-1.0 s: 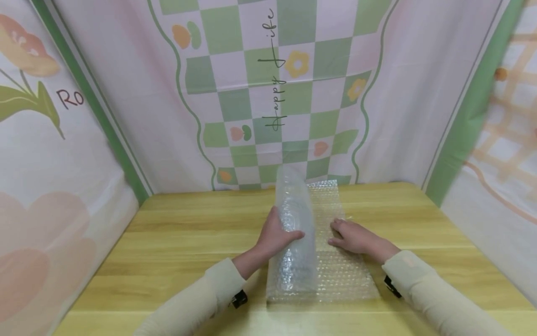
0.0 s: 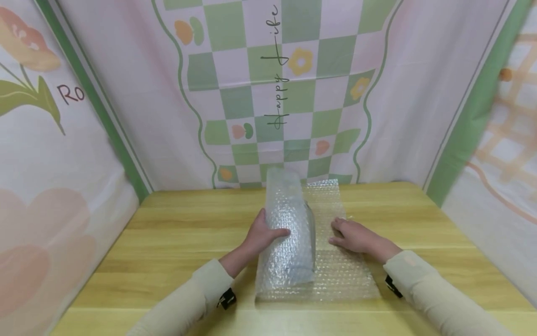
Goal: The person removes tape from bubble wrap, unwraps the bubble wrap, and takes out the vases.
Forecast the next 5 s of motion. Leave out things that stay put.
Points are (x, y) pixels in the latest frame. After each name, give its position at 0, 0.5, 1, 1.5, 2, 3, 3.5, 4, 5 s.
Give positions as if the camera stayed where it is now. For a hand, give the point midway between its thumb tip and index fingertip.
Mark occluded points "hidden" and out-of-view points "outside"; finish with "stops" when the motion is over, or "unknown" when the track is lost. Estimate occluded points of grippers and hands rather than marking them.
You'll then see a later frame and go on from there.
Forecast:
left hand: (286, 218) (288, 216) (292, 216) (300, 214) (304, 217) (295, 216) (285, 213) (278, 215) (266, 219)

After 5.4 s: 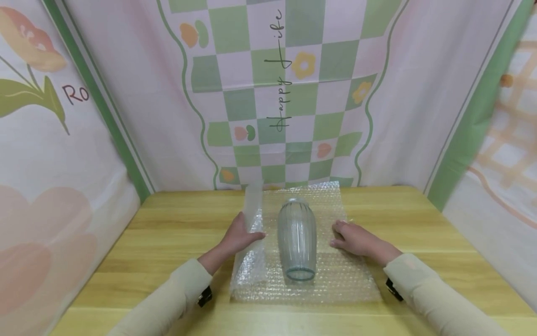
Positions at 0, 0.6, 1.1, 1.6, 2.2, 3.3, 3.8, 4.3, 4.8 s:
clear bubble wrap sheet: (297, 244) (296, 244) (295, 244) (293, 244) (289, 244) (283, 244) stops
left hand: (264, 222) (266, 218) (262, 217) (254, 217) (242, 218) (231, 231) (231, 235) (231, 238) (231, 240)

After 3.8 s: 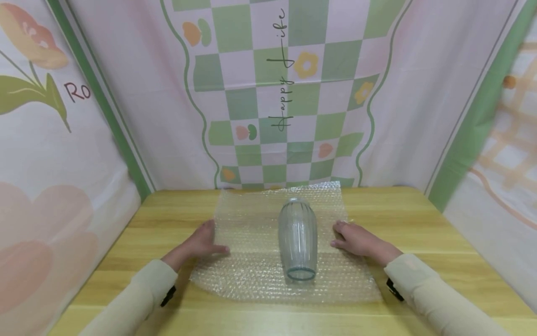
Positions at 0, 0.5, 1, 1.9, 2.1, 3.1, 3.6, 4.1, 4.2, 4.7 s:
right hand: (343, 239) (344, 239) (344, 241) (345, 239) (346, 239) (335, 208) (324, 204) (316, 207) (314, 209) (309, 212)

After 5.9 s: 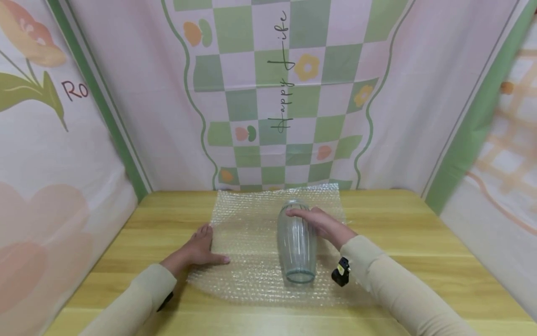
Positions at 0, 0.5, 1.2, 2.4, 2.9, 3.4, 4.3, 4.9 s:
ribbed clear glass vase: (297, 242) (299, 242) (306, 233) (331, 201) (343, 194) (362, 188) (398, 188) (412, 195)
right hand: (307, 215) (306, 217) (315, 207) (350, 176) (366, 169) (383, 168) (413, 171) (429, 176)

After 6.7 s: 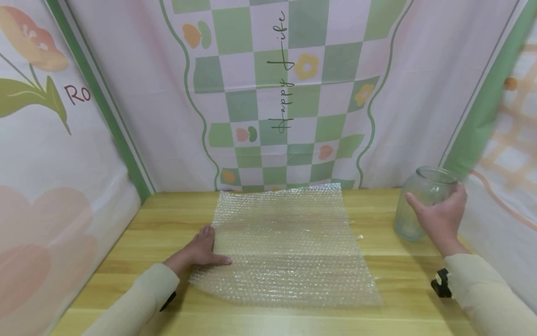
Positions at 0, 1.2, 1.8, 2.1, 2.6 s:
right hand: (440, 185) (441, 187) (441, 187) (442, 186) (458, 173)

